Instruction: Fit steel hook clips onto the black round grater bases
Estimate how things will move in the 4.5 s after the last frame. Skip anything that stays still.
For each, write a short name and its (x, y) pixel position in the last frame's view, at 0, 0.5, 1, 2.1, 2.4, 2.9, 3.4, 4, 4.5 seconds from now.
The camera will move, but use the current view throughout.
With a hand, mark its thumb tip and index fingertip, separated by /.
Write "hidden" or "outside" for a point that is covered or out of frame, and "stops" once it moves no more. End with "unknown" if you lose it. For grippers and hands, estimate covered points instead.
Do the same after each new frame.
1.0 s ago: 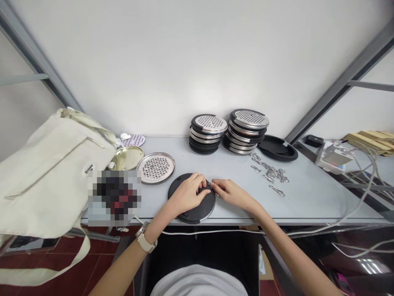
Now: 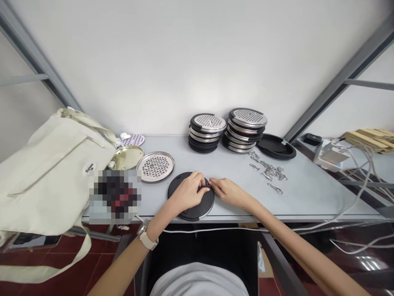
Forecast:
left hand: (208, 189)/(205, 188) (208, 189)/(213, 184) (209, 188)/(214, 183) (208, 188)/(214, 183) (209, 189)/(214, 183) (208, 188)/(215, 183) (209, 189)/(212, 186) (208, 189)/(208, 187) (208, 189)/(208, 187)

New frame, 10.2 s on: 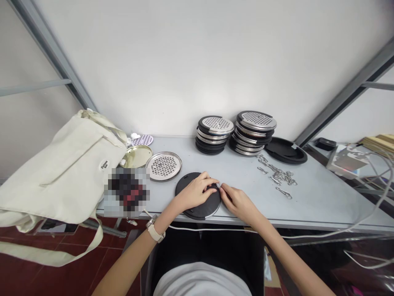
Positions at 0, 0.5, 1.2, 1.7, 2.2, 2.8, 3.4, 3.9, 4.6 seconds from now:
left hand: (216, 190)/(222, 184) (216, 189)/(223, 183) (216, 189)/(222, 184) (216, 190)/(216, 184) (215, 190)/(217, 184) (216, 189)/(214, 188) stops
right hand: (222, 190)/(222, 196) (222, 188)/(224, 196) (219, 186)/(224, 193) (218, 185)/(223, 191) (216, 185)/(222, 193) (217, 182)/(221, 193) (217, 182)/(218, 193) (215, 183)/(221, 193) (219, 184)/(225, 191)

